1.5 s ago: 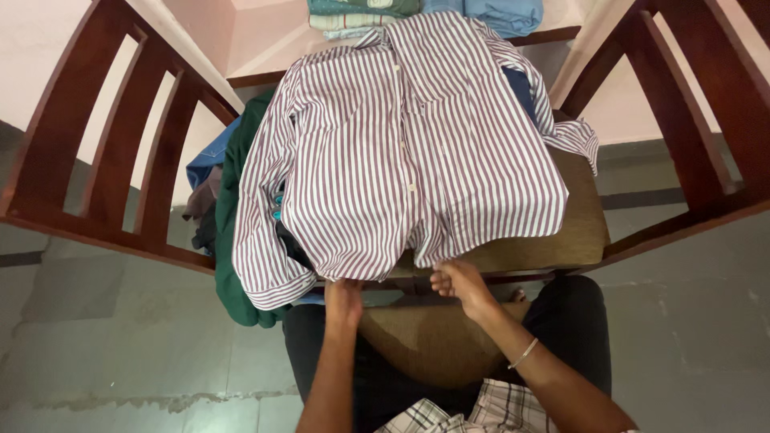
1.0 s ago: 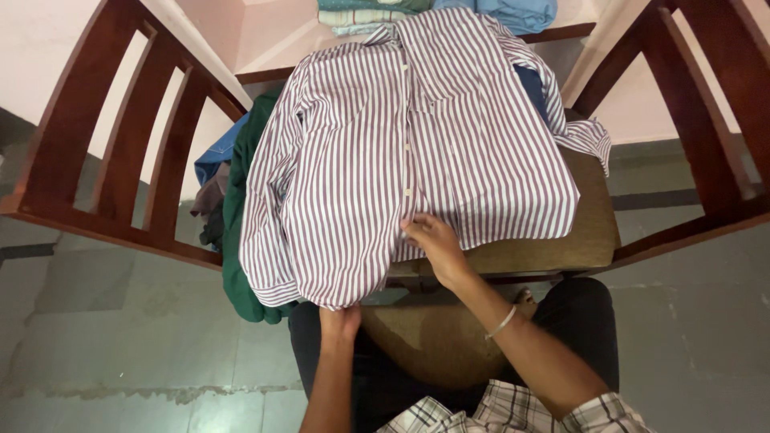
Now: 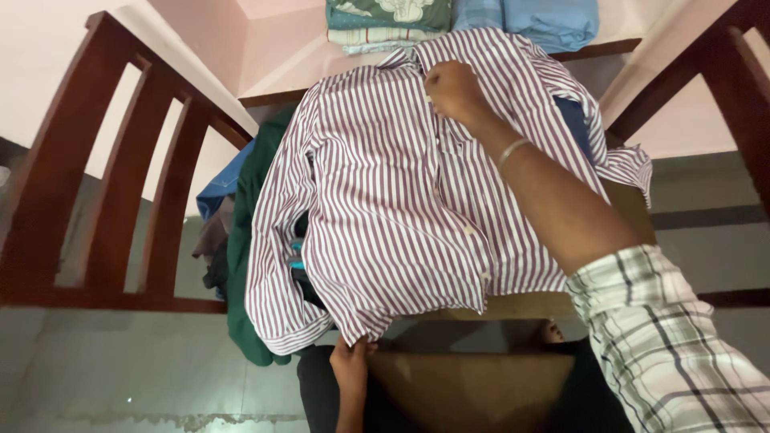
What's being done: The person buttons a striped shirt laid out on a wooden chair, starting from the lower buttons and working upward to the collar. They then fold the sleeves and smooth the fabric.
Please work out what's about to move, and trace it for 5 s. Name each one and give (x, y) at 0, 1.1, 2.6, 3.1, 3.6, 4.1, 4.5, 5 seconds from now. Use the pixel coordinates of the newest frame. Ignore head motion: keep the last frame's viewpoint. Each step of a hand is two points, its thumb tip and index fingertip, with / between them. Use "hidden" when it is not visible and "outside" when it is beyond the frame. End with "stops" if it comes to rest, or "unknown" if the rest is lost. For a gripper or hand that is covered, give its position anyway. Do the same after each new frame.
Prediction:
maroon and white striped shirt: (433, 180) (458, 172) (471, 182) (470, 191) stops
left hand: (361, 336)/(361, 332) (386, 342)/(390, 338) (513, 328)/(511, 318) (511, 341)/(517, 323) (516, 327)/(502, 301) (507, 313)/(494, 289) (498, 310)/(490, 293) (484, 303)/(477, 296)
right hand: (427, 80)/(427, 86) (564, 304)/(556, 304) (528, 339)/(523, 353) (526, 321)/(533, 309) (550, 310)/(541, 309) (560, 304)/(549, 298) (539, 318)/(542, 296) (554, 316)/(556, 307)

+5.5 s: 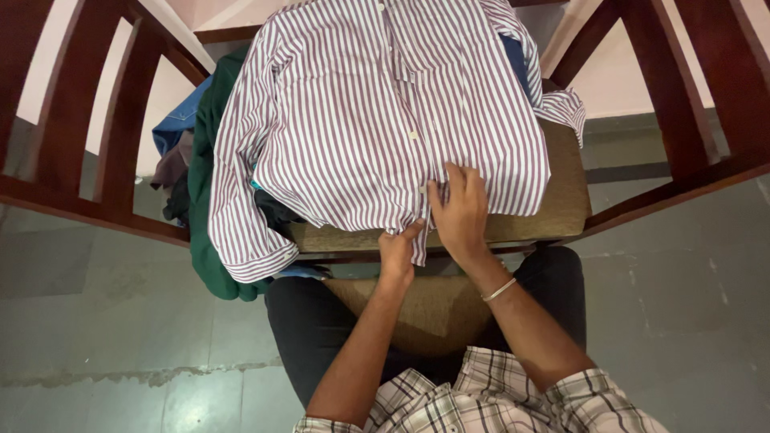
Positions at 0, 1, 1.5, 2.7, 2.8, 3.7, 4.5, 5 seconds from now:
maroon and white striped shirt: (403, 115) (401, 116) (401, 117) (395, 117) (394, 118) (392, 123) (387, 118) (385, 124)
left hand: (420, 224)/(417, 218) (435, 252)/(419, 263) (435, 185)/(443, 186) (424, 193)/(426, 191) (424, 192)/(423, 191) (417, 195)/(415, 198) (406, 189)/(400, 192) (407, 190)/(400, 191)
right hand: (432, 184)/(448, 168) (482, 172)/(483, 156) (441, 199)/(451, 169) (426, 194)/(426, 193) (425, 195)/(424, 193) (425, 185)/(423, 180) (409, 171)/(413, 170) (405, 190)/(403, 187)

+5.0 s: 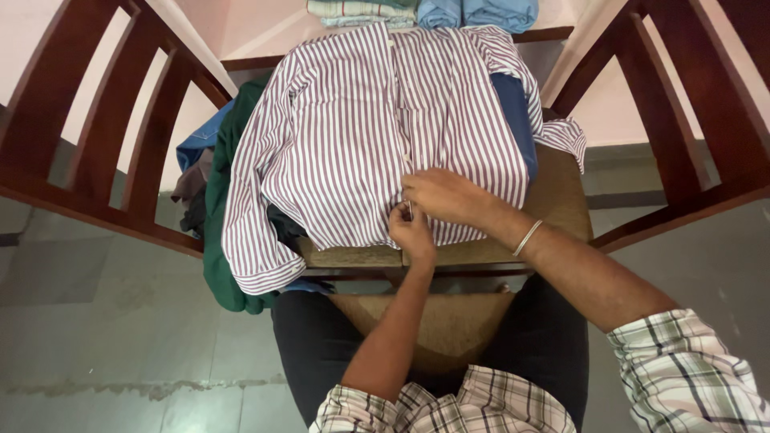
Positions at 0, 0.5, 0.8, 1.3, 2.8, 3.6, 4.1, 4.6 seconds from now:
right hand: (417, 200)/(415, 198) (415, 199)/(416, 196) (413, 188)/(413, 184) (416, 196)/(411, 190) (426, 197)/(419, 189) (425, 202)/(414, 190) (430, 209)/(415, 189) (431, 201)/(419, 190)

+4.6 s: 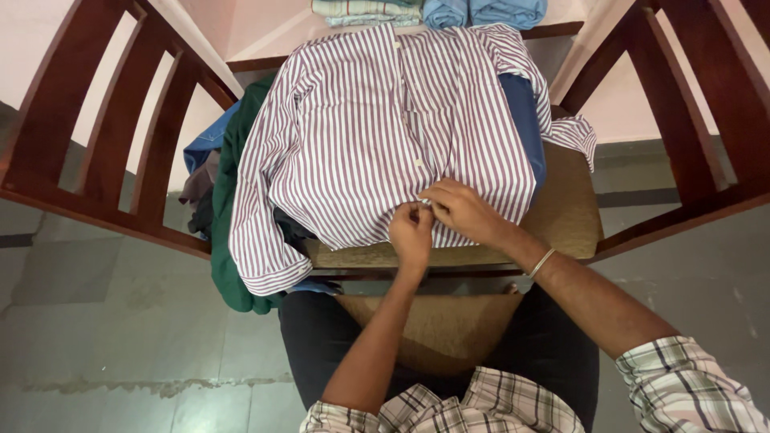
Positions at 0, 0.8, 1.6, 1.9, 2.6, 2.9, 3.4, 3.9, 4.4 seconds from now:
left hand: (424, 207)/(422, 208) (429, 208)/(426, 216) (431, 234)/(426, 239) (408, 210)/(406, 217) (419, 195)/(419, 187) (413, 189)/(414, 185) (424, 191)/(418, 190) (426, 186)/(428, 184) (431, 183)/(434, 182)
right hand: (433, 206)/(421, 195) (428, 194)/(418, 188) (433, 169)/(431, 164) (419, 188)/(428, 169) (426, 191)/(433, 170) (426, 195)/(433, 170) (440, 184)/(440, 170) stops

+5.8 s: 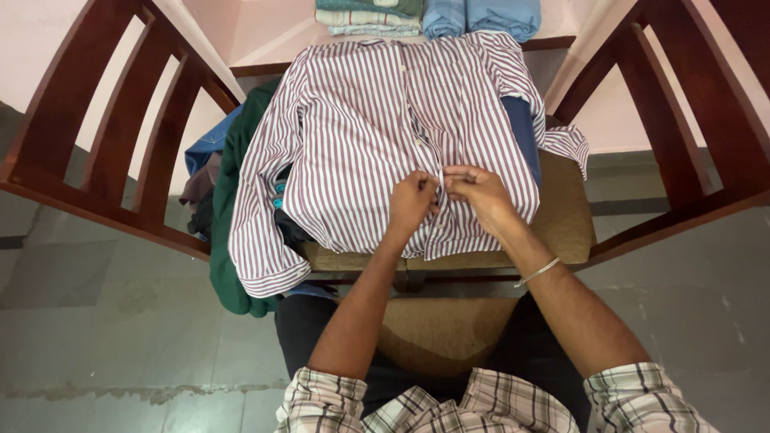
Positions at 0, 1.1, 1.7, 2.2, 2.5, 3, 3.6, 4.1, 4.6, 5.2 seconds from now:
left hand: (435, 179)/(435, 184) (434, 181)/(431, 185) (432, 181)/(433, 183) (426, 181)/(431, 186) (431, 181)/(432, 186) (421, 180)/(418, 193) (362, 181)/(336, 161) (359, 209)/(323, 189) (398, 173)/(399, 167) (420, 174)/(418, 160)
right hand: (449, 184)/(446, 173) (442, 185)/(443, 172) (440, 181)/(441, 173) (439, 182)/(442, 176) (446, 176)/(446, 170) (452, 175)/(449, 173) (471, 167)/(488, 142) (483, 201)/(504, 177) (446, 168)/(449, 157) (439, 167)/(443, 158)

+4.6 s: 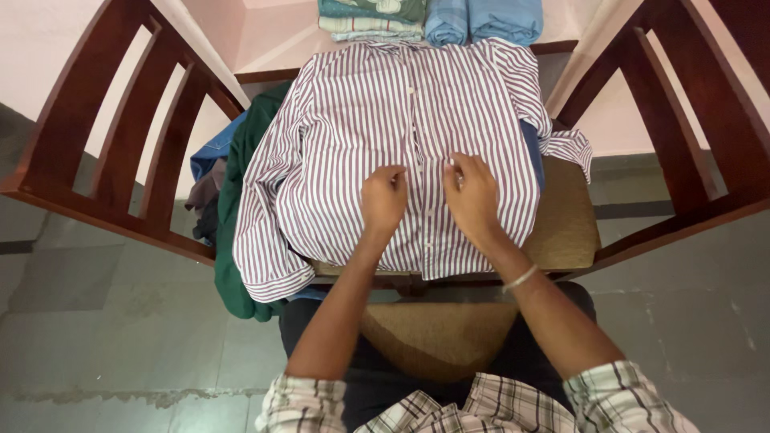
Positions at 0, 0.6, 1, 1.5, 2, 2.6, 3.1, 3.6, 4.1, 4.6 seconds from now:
left hand: (400, 174)/(401, 169) (422, 175)/(420, 161) (424, 175)/(418, 174) (427, 166)/(427, 173) (430, 169)/(427, 175) (431, 168)/(427, 170) (435, 164)/(426, 172) (431, 163)/(424, 173) (433, 169)/(424, 176) (440, 169)/(424, 185)

